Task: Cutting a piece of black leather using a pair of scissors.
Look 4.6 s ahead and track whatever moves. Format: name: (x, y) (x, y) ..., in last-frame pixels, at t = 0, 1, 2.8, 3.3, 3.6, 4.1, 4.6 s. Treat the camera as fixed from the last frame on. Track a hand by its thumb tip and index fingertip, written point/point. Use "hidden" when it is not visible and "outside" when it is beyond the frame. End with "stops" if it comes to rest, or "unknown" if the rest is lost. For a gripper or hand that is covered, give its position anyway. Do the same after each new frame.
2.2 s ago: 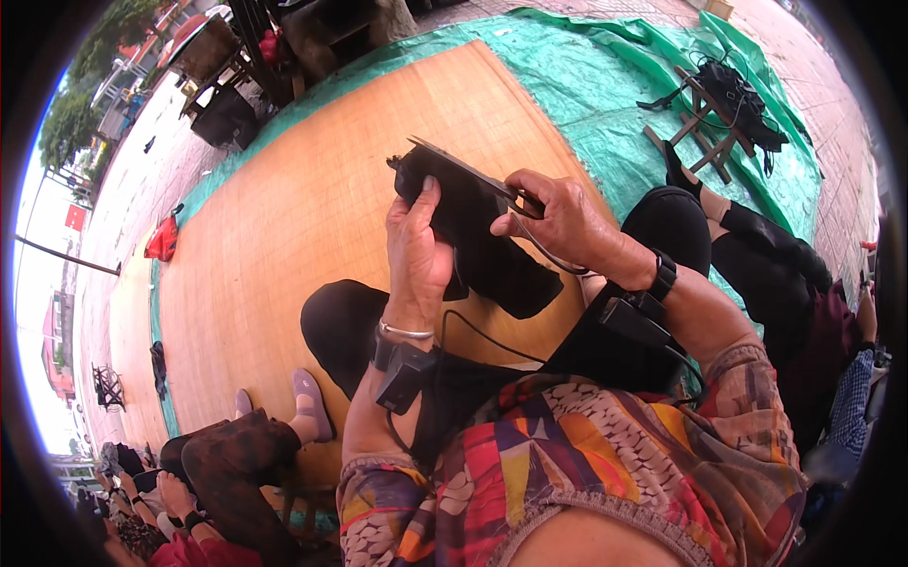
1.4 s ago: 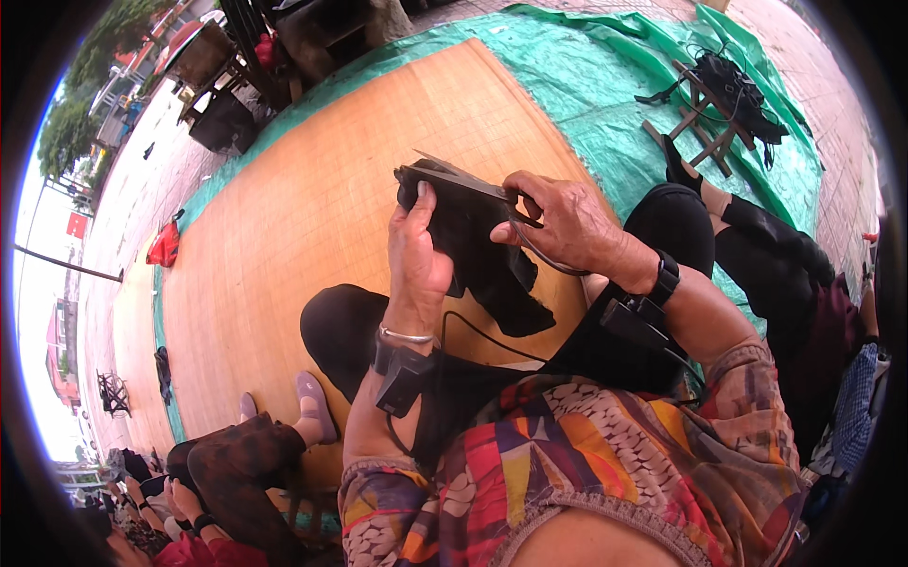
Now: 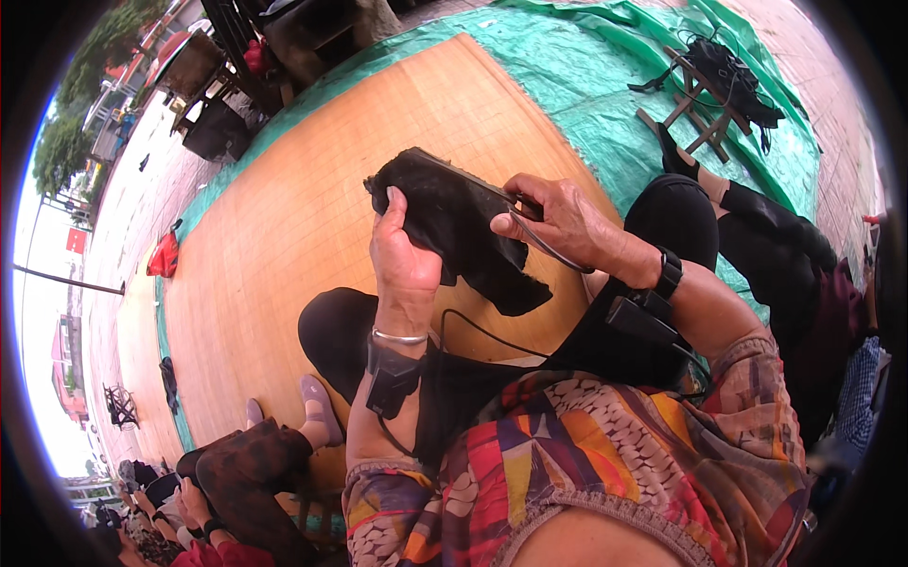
large metal scissors: (505, 200) (509, 195) (520, 183) (513, 189) (513, 186) (514, 188) (518, 176)
right hand: (493, 222)/(514, 205) (497, 220)/(522, 201) (514, 217)/(536, 189) (509, 222)/(529, 193) (508, 222)/(531, 195) (505, 213)/(528, 199) (508, 198)/(527, 191)

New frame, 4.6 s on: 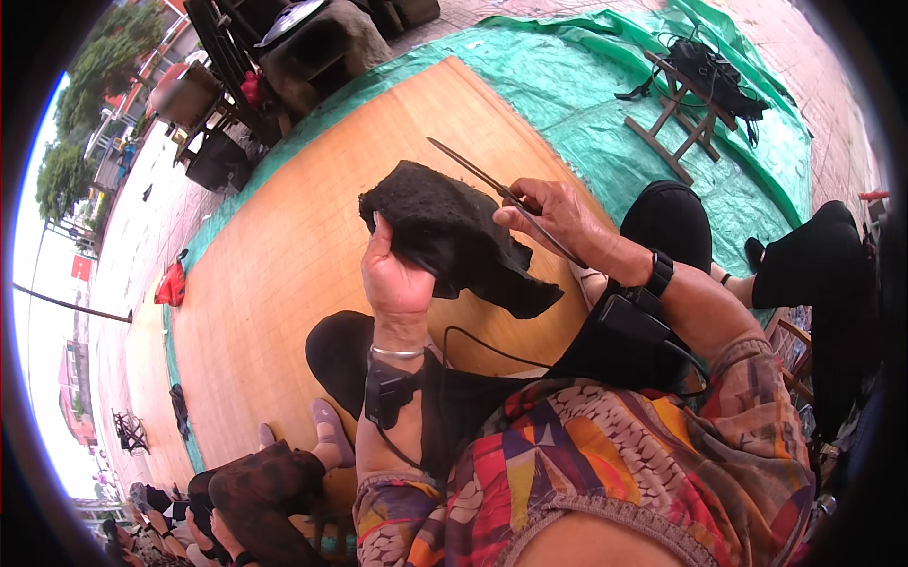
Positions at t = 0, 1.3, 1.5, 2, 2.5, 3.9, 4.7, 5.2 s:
black leather piece: (451, 234) (437, 233) (439, 233) (453, 243) (452, 240) (451, 247) stops
large metal scissors: (505, 194) (511, 213) (512, 186) (496, 208) (496, 207) (500, 213) (502, 221) (505, 204)
left hand: (375, 215)/(396, 190) (347, 221)/(368, 194) (352, 220)/(372, 193) (375, 213)/(397, 189) (377, 213)/(398, 191) (378, 210)/(394, 192) (380, 210)/(395, 196) (392, 210)/(402, 196)
right hand: (496, 216)/(515, 208) (499, 228)/(524, 227) (501, 206)/(523, 205) (490, 242)/(514, 211) (493, 232)/(508, 222) (493, 241)/(512, 220) (496, 248)/(518, 234) (501, 240)/(526, 215)

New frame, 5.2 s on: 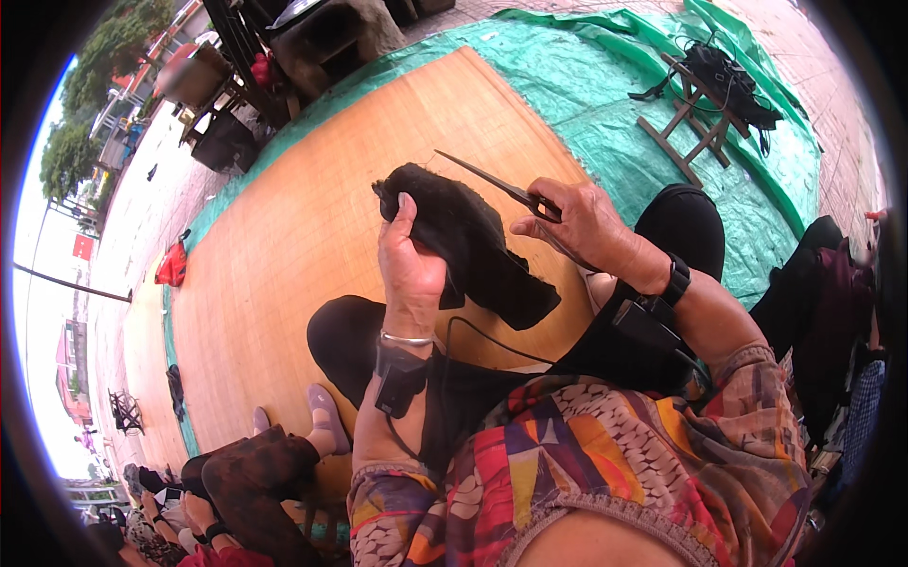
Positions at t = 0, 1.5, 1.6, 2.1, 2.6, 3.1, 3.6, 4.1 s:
black leather piece: (465, 241) (470, 246) (471, 246) (470, 245) (474, 242) (467, 239) (464, 233) (502, 262)
large metal scissors: (518, 196) (512, 209) (512, 207) (515, 205) (519, 197) (514, 202) (532, 181) (519, 160)
left hand: (402, 195)/(413, 182) (412, 193)/(421, 182) (416, 194)/(425, 183) (401, 197)/(421, 181) (400, 194)/(425, 174) (383, 194)/(411, 173) (377, 195)/(408, 174) (433, 200)/(471, 198)
right hand: (513, 232)/(538, 208) (509, 238)/(533, 214) (508, 244)/(534, 214) (509, 234)/(535, 215) (511, 231)/(539, 200) (509, 241)/(537, 204) (518, 201)/(537, 197) (522, 208)/(499, 173)

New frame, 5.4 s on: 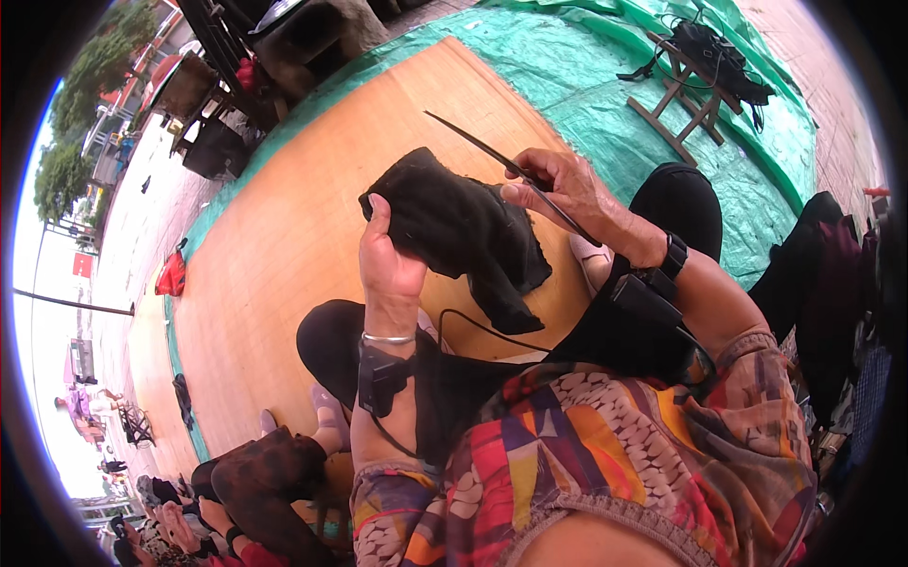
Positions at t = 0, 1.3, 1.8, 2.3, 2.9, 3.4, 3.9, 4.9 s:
black leather piece: (458, 227) hidden (432, 229) (437, 230) (438, 229) (440, 228) (442, 228) (431, 232)
large metal scissors: (516, 170) (508, 218) (514, 217) (519, 207) (520, 211) (519, 201) (536, 158) (496, 217)
right hand: (504, 190)/(519, 180) (498, 212)/(517, 251) (505, 215)/(526, 247) (511, 204)/(530, 242) (514, 210)/(531, 244) (519, 186)/(528, 229) (543, 151)/(529, 198) (492, 223)/(505, 249)

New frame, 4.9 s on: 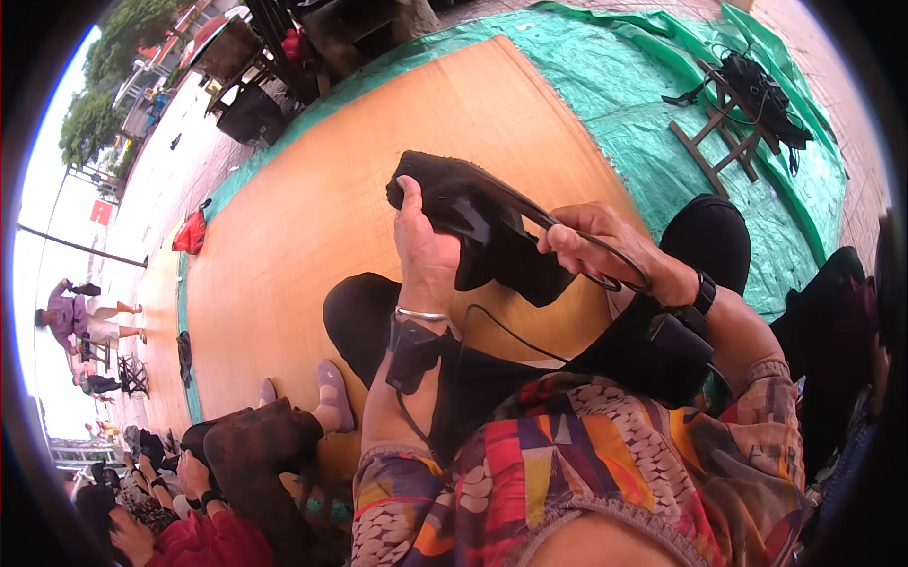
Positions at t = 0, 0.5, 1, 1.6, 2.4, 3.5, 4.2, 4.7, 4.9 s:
black leather piece: (478, 227) (495, 239) (503, 244) (505, 247) (503, 246) (494, 250) (476, 223) (485, 226) (485, 227)
large metal scissors: (550, 224) (552, 225) (555, 228) (551, 233) (549, 226) (537, 238) (549, 230) (559, 211) (543, 233)
left hand: (407, 173)/(429, 163) (468, 173)/(466, 172) (457, 165)/(468, 165) (454, 165)/(469, 165) (440, 164)/(456, 160) (429, 179)/(446, 174) (413, 175)/(437, 163) (408, 179)/(429, 167) (415, 179)/(440, 166)
right hand: (549, 229)/(552, 256) (559, 221)/(566, 259) (563, 225)/(570, 254) (560, 226)/(566, 259) (557, 217)/(563, 253) (546, 237)/(558, 262) (545, 227)/(553, 262) (563, 206)/(555, 242) (536, 230)/(545, 263)

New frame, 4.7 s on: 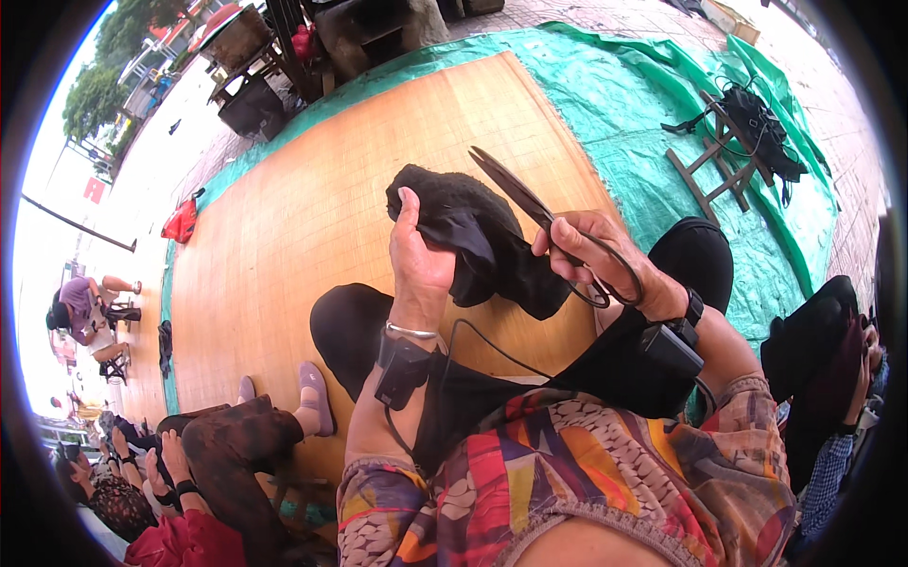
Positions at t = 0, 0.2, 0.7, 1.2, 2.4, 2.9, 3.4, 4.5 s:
large metal scissors: (550, 225) (533, 247) (537, 241) (548, 225) (542, 233) (558, 215) (558, 211) (539, 235)
left hand: (402, 187)/(424, 177) (410, 187)/(435, 176) (409, 188)/(432, 175) (413, 189)/(437, 178) stops
right hand: (555, 221)/(545, 256) (527, 244)/(533, 277) (537, 238)/(536, 273) (551, 223)/(541, 260) (545, 230)/(541, 269) (563, 212)/(547, 252) (554, 221)/(543, 257) (540, 237)/(540, 268)

